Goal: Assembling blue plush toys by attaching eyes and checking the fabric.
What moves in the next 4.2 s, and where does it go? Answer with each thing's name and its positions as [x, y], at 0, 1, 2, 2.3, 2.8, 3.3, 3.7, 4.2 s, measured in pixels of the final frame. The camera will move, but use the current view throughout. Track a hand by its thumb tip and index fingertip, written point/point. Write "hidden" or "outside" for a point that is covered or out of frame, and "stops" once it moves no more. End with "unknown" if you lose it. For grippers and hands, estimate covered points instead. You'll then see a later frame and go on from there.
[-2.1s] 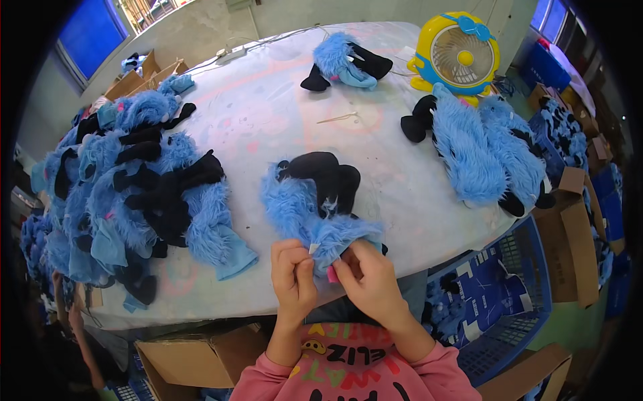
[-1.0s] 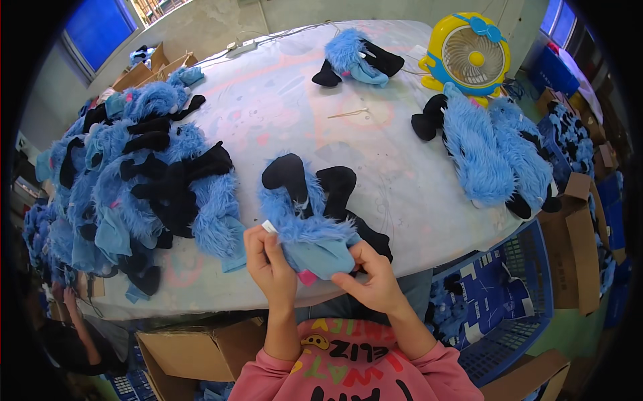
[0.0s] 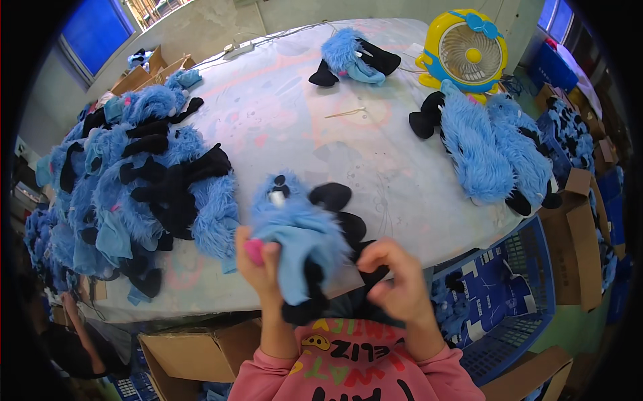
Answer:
blue furry plush toy with black limbs: [299, 233] [310, 232] [263, 223] [255, 229] [253, 235] [275, 230] [249, 225] [54, 158]
left hand: [267, 237]/[262, 231] [313, 285]/[307, 280] [260, 244]/[262, 246] [267, 252]/[260, 246] [246, 267]/[239, 254] [259, 273]/[281, 260] [263, 254]/[261, 236] [60, 188]/[53, 162]
right hand: [361, 271]/[363, 257] [340, 279]/[346, 249] [324, 245]/[331, 228] [321, 241]/[327, 240] [326, 249]/[332, 252] [312, 310]/[322, 304] [334, 309]/[329, 308] [408, 266]/[403, 272]

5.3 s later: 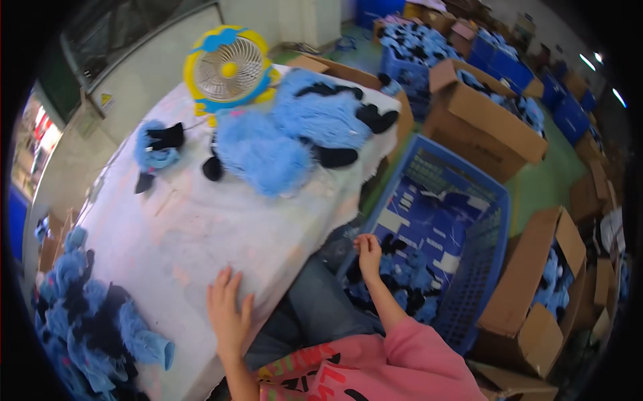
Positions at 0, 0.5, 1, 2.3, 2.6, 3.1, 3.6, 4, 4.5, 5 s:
blue furry plush toy with black limbs: hidden [365, 287] [367, 283] [236, 330] [220, 341] [214, 353] [213, 350] [219, 345] [217, 343] [220, 351]
left hand: [252, 300]/[243, 277] [248, 302]/[224, 274] [241, 301]/[218, 274] [234, 351]/[198, 325] [208, 356]/[172, 338] [173, 358]/[165, 339] [173, 357]/[161, 340] [199, 348]/[187, 336] [200, 344]/[195, 341] [202, 347]/[200, 338]
right hand: [359, 245]/[355, 245] [367, 308]/[366, 310] [353, 301]/[353, 307] [223, 342]/[211, 308] [190, 339]/[177, 308] [182, 343]/[162, 309] [201, 357]/[184, 339] [195, 340]/[190, 326] [194, 340]/[198, 329] [196, 348]/[190, 336]

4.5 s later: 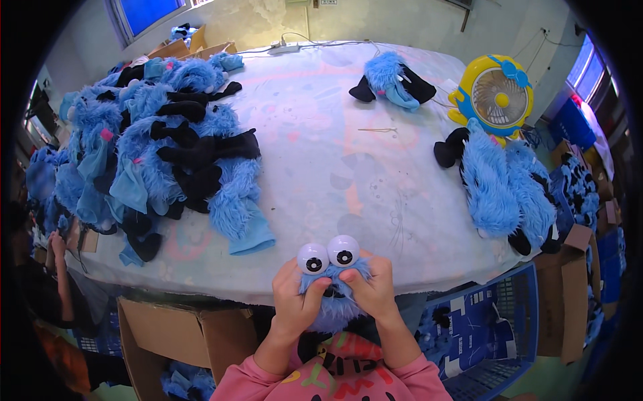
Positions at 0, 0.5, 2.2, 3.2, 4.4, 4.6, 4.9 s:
left hand: [329, 280]/[323, 271] [323, 281]/[328, 272] [335, 263]/[321, 259] [317, 260]/[318, 265] [316, 266]/[317, 269] [316, 264]/[315, 264] [318, 264]/[305, 241]
right hand: [335, 275]/[339, 265] [330, 283]/[340, 270] [358, 263]/[362, 261] [335, 273]/[343, 265] [339, 263]/[340, 266] [336, 265]/[336, 267] [352, 252]/[351, 251]

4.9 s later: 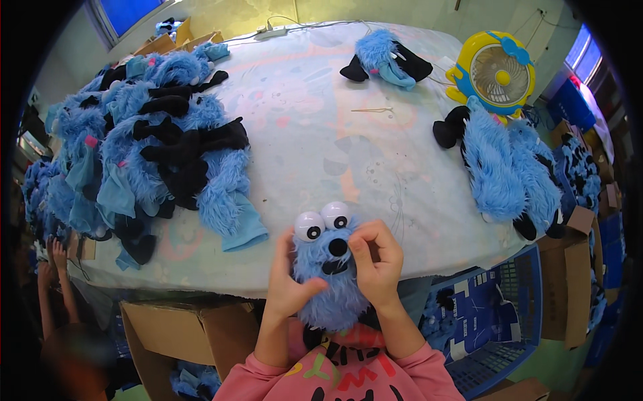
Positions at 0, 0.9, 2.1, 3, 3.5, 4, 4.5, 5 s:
blue furry plush toy with black limbs: [328, 276] [247, 275] [362, 223] [348, 224] [351, 203] [342, 213] [342, 205] [340, 234]
left hand: [314, 257]/[299, 233] [209, 253]/[217, 236] [315, 284]/[314, 280] [323, 286]/[328, 274] [325, 270]/[328, 256] [334, 274]/[337, 257] [321, 273]/[319, 254] [329, 278]/[332, 248]
right hand: [350, 242]/[349, 242] [376, 281]/[367, 273] [366, 228]/[378, 205] [364, 210]/[360, 203] [362, 263]/[373, 241] [349, 278]/[344, 263] [344, 265]/[341, 249] [343, 278]/[338, 263]

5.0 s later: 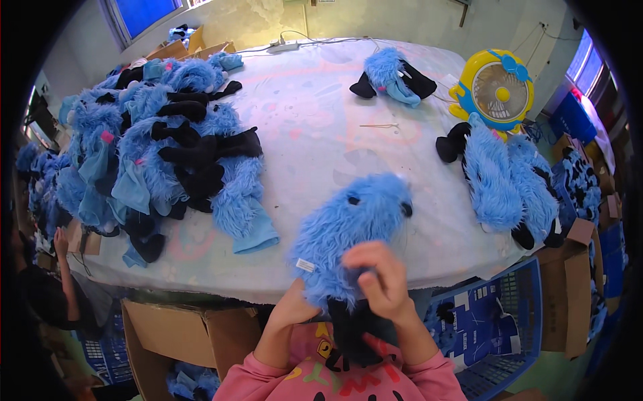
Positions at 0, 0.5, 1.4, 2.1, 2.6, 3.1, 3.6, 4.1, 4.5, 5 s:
blue furry plush toy with black limbs: [347, 239] [340, 244] [360, 216] [365, 212] [365, 214] [353, 209] [354, 211] [350, 204] [352, 197] [349, 207]
left hand: [336, 280]/[339, 252] [324, 304]/[321, 295] [302, 278]/[291, 270] [296, 272]/[292, 267] [263, 249]/[259, 245] [392, 377]/[409, 372] [352, 308]/[349, 296] [351, 289]/[344, 272] [315, 260]/[311, 244] [283, 276]/[280, 268]
right hand: [350, 279]/[346, 264] [363, 227]/[367, 206] [346, 278]/[363, 260] [365, 272]/[371, 257] [387, 271]/[390, 253] [368, 263]/[374, 241] [372, 261]/[382, 241] [366, 269]/[369, 258] [370, 247]/[379, 235] [341, 272]/[346, 265]

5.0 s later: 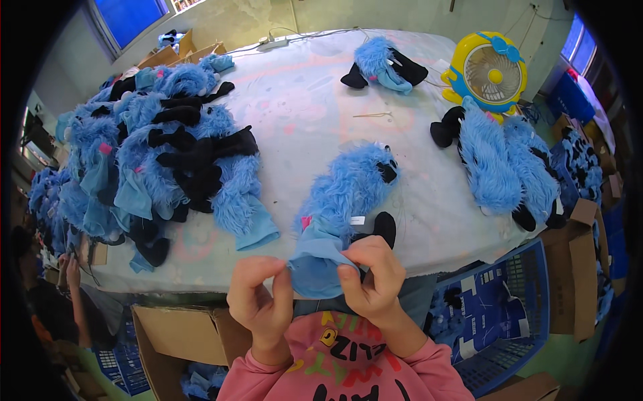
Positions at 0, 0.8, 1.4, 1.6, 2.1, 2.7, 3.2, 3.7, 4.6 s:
blue furry plush toy with black limbs: [344, 198] [302, 165] [124, 142] [124, 136] hidden hidden hidden hidden [134, 130]
blue furry plush toy with black limbs: hidden hidden hidden hidden hidden [426, 300] [427, 296] [428, 297] [443, 300]
left hand: [284, 271]/[280, 262] [260, 197]/[255, 180] [121, 153]/[102, 152] [148, 140]/[124, 125] [160, 177]/[177, 167] [402, 230]/[413, 199] [426, 254]/[446, 232] [442, 257]/[459, 240] [376, 322]/[379, 278]
right hand: [340, 263]/[344, 256] [357, 321]/[356, 307] [451, 304]/[450, 298] [447, 308]/[446, 304] [416, 332]/[416, 331] [411, 314]/[408, 314] [415, 295]/[413, 298] [412, 301]/[408, 301] [445, 337]/[445, 296]

